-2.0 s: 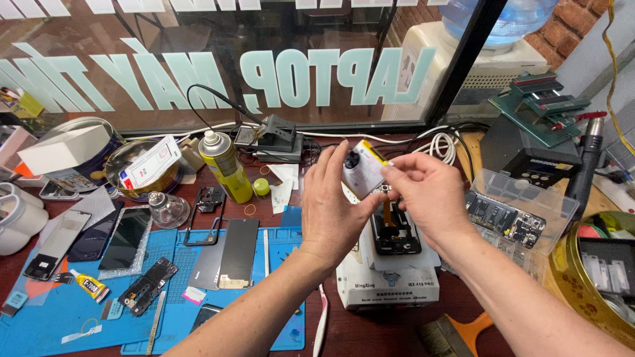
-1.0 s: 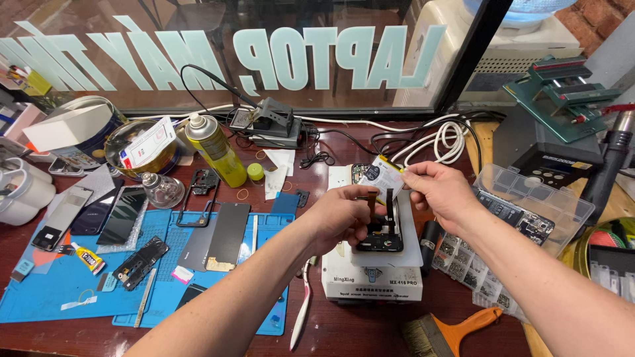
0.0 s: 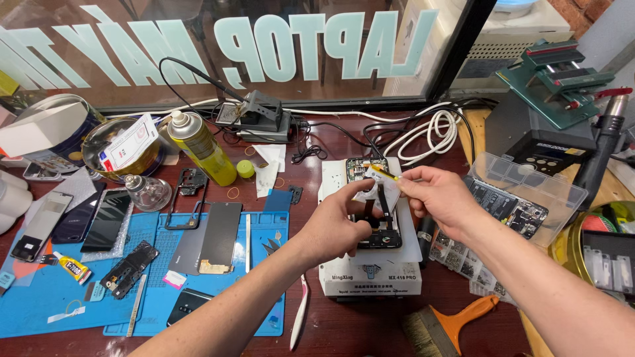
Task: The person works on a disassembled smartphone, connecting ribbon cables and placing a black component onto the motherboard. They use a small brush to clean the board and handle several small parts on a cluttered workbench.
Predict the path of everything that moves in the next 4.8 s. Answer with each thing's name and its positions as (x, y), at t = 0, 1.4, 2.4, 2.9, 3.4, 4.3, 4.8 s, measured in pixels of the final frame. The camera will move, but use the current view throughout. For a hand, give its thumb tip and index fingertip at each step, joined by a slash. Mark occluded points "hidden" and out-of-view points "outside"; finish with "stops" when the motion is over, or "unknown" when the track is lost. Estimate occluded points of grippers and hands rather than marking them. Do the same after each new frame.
white phone battery with yellow edge: (382, 188) (371, 205) stops
left hand: (365, 231)/(372, 181) (353, 216)/(354, 186) (353, 214)/(342, 174) (350, 208)/(343, 175) (358, 210)/(362, 190) stops
right hand: (401, 182)/(397, 182) (389, 194)/(382, 186) (386, 195)/(380, 184) (388, 193)/(382, 178) (384, 188)/(383, 184) (383, 191)/(379, 189) (384, 191)/(374, 181)

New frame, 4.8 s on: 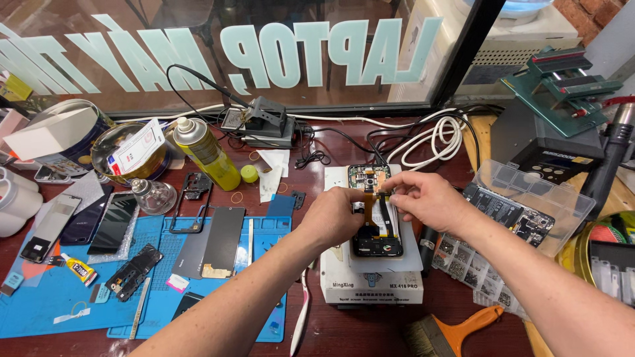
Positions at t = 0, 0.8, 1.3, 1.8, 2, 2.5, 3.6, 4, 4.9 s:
left hand: (365, 220)/(370, 201) (361, 219)/(369, 200) (362, 219)/(369, 198) (362, 221)/(369, 200) (357, 205)/(368, 192) (369, 211)/(362, 208) (367, 202)/(358, 204) (367, 206)/(339, 203) (370, 216)/(341, 202)
right hand: (389, 200)/(379, 189) (389, 198)/(386, 192) (393, 199)/(392, 195) (408, 189)/(409, 190) (413, 190)/(423, 195) (405, 195)/(411, 195) (391, 202)/(386, 188) (385, 206)/(382, 189) (373, 212)/(364, 191)

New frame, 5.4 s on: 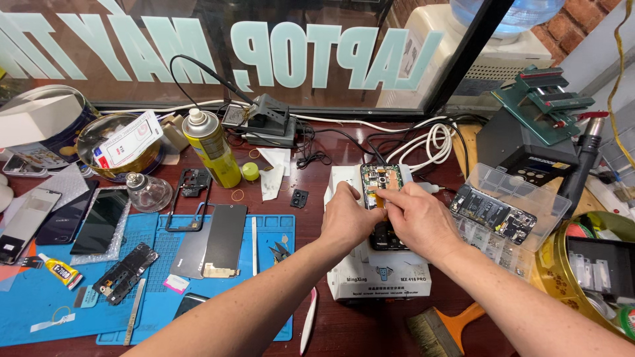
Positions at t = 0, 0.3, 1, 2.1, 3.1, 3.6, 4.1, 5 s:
left hand: (385, 214)/(354, 198) (385, 214)/(354, 199) (382, 207)/(354, 201) (384, 209)/(357, 200) (383, 208)/(355, 201) (391, 214)/(389, 196) (390, 218)/(377, 186) (391, 217)/(375, 186)
right hand: (389, 206)/(377, 193) (390, 204)/(378, 184) (387, 204)/(376, 188) (394, 204)/(381, 192) (407, 201)/(405, 187) (406, 205)/(397, 193) stops

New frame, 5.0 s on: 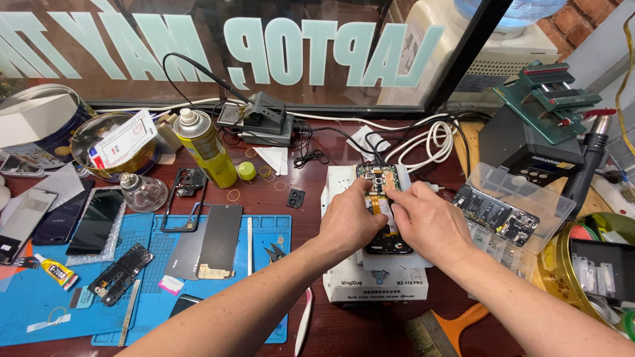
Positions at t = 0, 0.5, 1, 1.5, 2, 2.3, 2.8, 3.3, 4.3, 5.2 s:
left hand: (382, 218)/(368, 186) (383, 218)/(369, 187) (384, 219)/(369, 188) (384, 219)/(370, 189) (384, 218)/(370, 186) (384, 218)/(369, 186) (383, 216)/(369, 188) (377, 197)/(382, 184) (381, 214)/(379, 206) (381, 216)/(380, 200)

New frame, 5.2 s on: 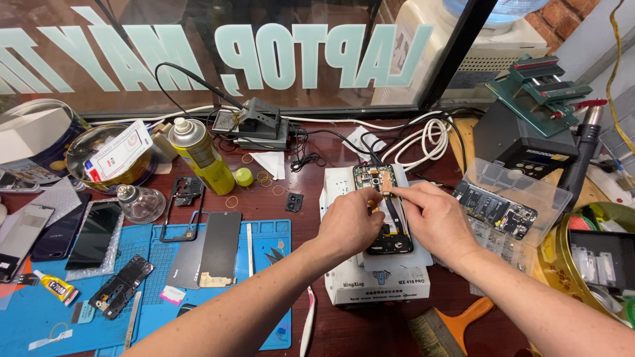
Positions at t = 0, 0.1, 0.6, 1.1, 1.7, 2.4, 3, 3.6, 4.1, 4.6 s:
left hand: (378, 216)/(377, 200) (379, 214)/(377, 200) (378, 214)/(375, 199) (379, 214)/(377, 197) (383, 210)/(382, 195) (384, 215)/(388, 209) (384, 212)/(384, 204) stops
right hand: (406, 202)/(392, 191) (404, 204)/(390, 191) (406, 210)/(394, 197) (415, 207)/(392, 192) (399, 199)/(388, 190) (393, 193)/(393, 189) (396, 194)/(398, 191) (403, 215)/(397, 195) (402, 216)/(398, 201) (402, 207)/(395, 196)

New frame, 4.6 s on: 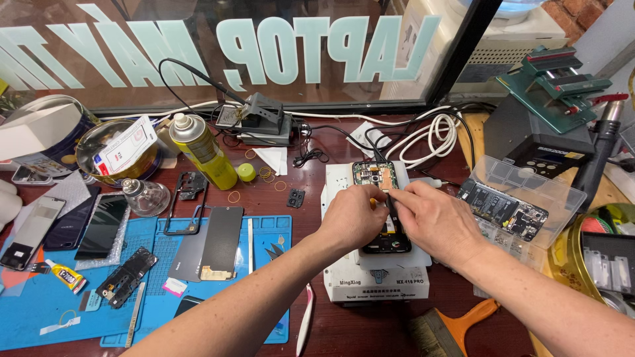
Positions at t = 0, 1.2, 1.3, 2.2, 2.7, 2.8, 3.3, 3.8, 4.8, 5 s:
left hand: (382, 210)/(383, 201) (366, 204)/(364, 189) (362, 203)/(354, 178) (381, 184)/(371, 179) (383, 182)/(378, 175) (380, 184)/(375, 177) (377, 207)/(367, 206) (386, 224)/(382, 211) (390, 244)/(390, 218) (389, 242)/(390, 216)
right hand: (400, 205)/(392, 194) (406, 196)/(398, 188) (412, 191)/(407, 177) (397, 193)/(401, 193) (399, 193)/(402, 194) (400, 193)/(402, 194) (398, 193)/(397, 192) (398, 193)/(399, 192) (402, 220)/(402, 216) (404, 225)/(403, 220)

